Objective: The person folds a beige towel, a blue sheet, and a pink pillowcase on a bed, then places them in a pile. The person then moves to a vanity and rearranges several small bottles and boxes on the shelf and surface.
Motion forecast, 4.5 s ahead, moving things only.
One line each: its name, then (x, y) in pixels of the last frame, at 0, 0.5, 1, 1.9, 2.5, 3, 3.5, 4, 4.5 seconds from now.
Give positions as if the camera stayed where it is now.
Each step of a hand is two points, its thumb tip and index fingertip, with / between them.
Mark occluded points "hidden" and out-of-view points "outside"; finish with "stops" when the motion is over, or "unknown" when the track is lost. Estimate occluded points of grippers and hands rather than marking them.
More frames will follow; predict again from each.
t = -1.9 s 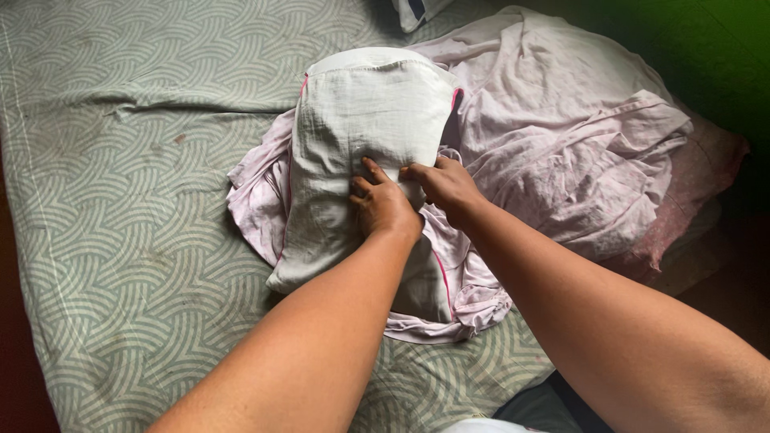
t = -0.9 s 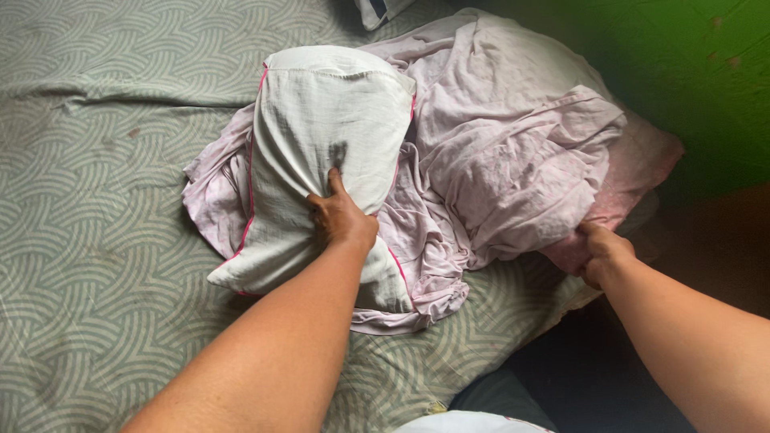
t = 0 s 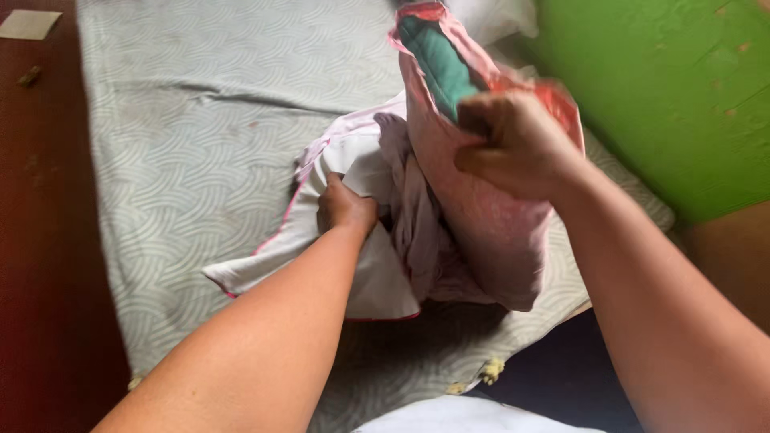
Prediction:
white pillow with pink piping: (343, 229) (344, 282) (251, 348) outside outside outside outside outside outside
pink dotted pillow: (487, 192) (409, 210) (268, 274) (23, 174) (62, 189) (5, 145) outside outside outside
left hand: (369, 202)/(341, 181) (340, 204)/(291, 182) (275, 275)/(221, 237) (55, 242)/(78, 231) outside outside outside outside outside
right hand: (464, 155)/(482, 149) (415, 76)/(425, 67) (286, 198)/(293, 190) (158, 212)/(185, 196) (155, 228)/(169, 225) (95, 174)/(114, 181) (42, 85)/(61, 100) (66, 5)/(83, 24) outside

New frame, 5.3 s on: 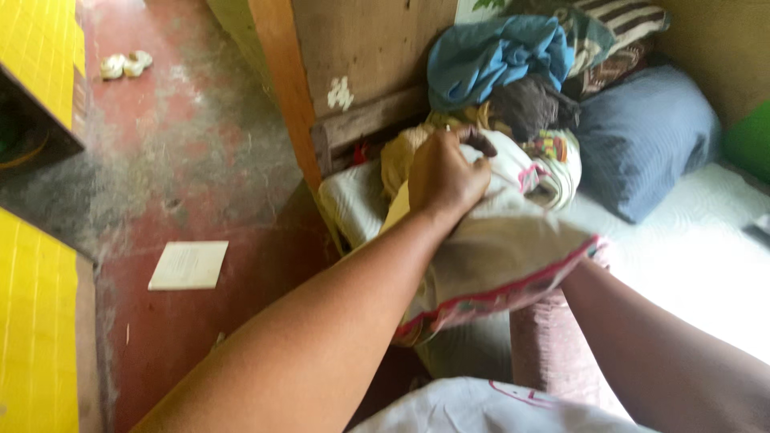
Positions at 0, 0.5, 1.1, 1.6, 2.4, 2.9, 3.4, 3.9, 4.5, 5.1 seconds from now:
white pillow with pink piping: (499, 241) (451, 176) (500, 185) (518, 171) (597, 71) stops
pink dotted pillow: (553, 343) (498, 279) (498, 279) (498, 279) (498, 279) (498, 279) (467, 287) (456, 318) (473, 303) (490, 234)
left hand: (480, 156)/(486, 148) (504, 111)/(513, 101) (518, 78)/(518, 65) (478, 88)/(481, 115) (528, 75)/(527, 68) (490, 166)/(497, 162) (439, 215)/(447, 206) (423, 249)/(420, 224) (445, 239)/(427, 211) (486, 144)/(491, 128)
right hand: (518, 212)/(518, 221) (529, 110)/(501, 130) (563, 150)/(548, 150) (574, 176)/(561, 175) (568, 242)/(566, 253) (511, 266)/(509, 275) (491, 313)/(489, 319) (494, 395)/outside (523, 374)/(485, 409) (515, 330)/(480, 346)

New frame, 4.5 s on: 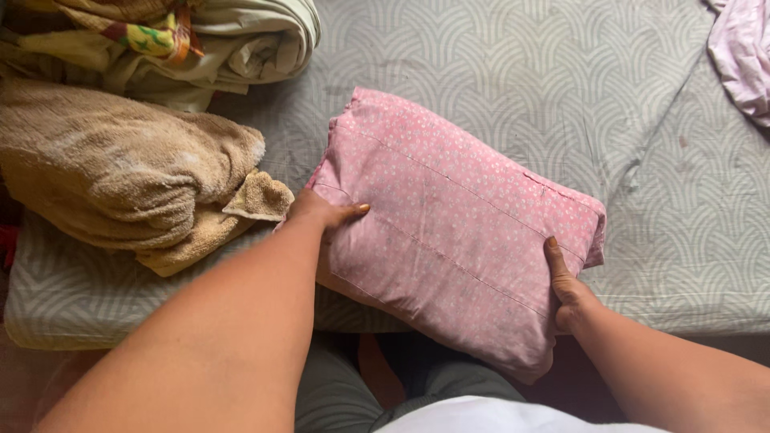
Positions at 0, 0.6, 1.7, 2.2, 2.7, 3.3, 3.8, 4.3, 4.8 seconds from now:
pink dotted pillow: (451, 229) (419, 180) outside stops
left hand: (368, 212)/(306, 197) (301, 96)/(272, 60) outside (323, 47)/outside (646, 177)/(765, 63) outside outside outside outside
right hand: (548, 239)/(530, 273) (522, 227)/(492, 251) (96, 1)/outside (368, 53)/outside (679, 200)/outside outside outside outside outside

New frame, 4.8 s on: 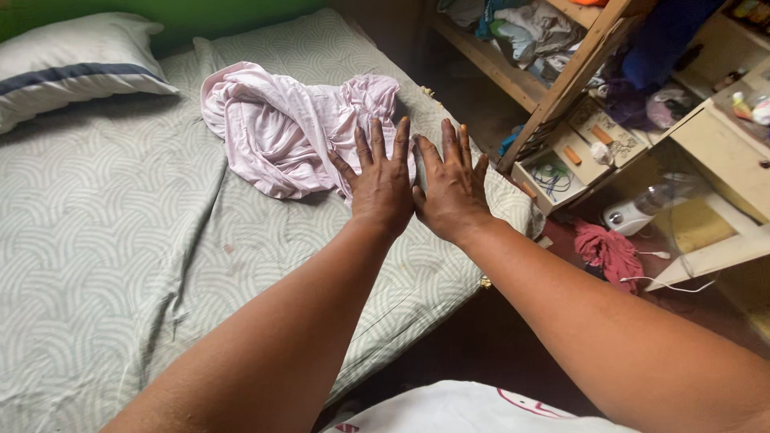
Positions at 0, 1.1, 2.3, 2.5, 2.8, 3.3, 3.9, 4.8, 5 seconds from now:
pale pink sheet: (295, 130) (295, 130) (331, 124) (331, 148) (345, 210) (325, 246) (315, 282) (313, 200) (305, 227)
left hand: (414, 187)/(402, 117) (372, 177)/(335, 123) (355, 168)/(359, 169) (380, 201)/(375, 213) (338, 236)/(339, 266) (305, 199)/(302, 227) (292, 270)/(198, 262) (182, 239)/(190, 241) (105, 225)/(132, 212)
right hand: (415, 190)/(423, 133) (372, 199)/(367, 186) (390, 121)/(385, 143) (404, 156)/(394, 184) (361, 211)/(347, 220) (376, 282)/(359, 298) (291, 214)/(269, 244) (378, 93)/(324, 94) (400, 161)/(365, 185)

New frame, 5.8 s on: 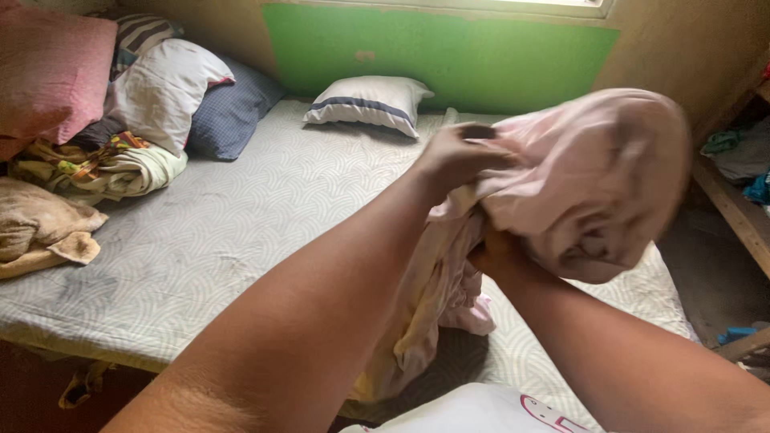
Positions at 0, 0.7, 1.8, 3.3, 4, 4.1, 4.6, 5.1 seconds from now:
pale pink sheet: (547, 198) (408, 154) (301, 132) outside outside outside outside outside
left hand: (503, 159)/(480, 136) (405, 191)/(377, 196) (261, 136)/(293, 162) outside outside/(13, 92) outside (39, 73)/(7, 68) (118, 82)/(95, 26)
right hand: (440, 206)/(469, 180) (420, 127)/(435, 106) unknown

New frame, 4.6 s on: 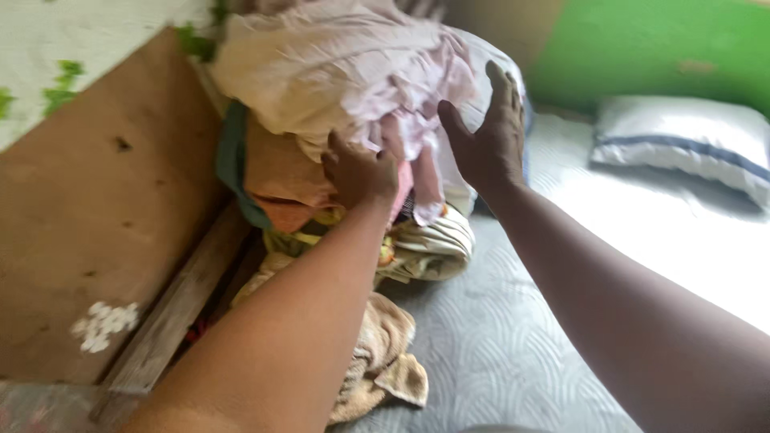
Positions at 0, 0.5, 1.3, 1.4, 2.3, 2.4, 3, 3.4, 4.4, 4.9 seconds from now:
left hand: (384, 145)/(331, 131) (555, 187)/(564, 101) outside outside unknown
right hand: (440, 107)/(492, 58) (592, 161)/(683, 101) outside outside unknown

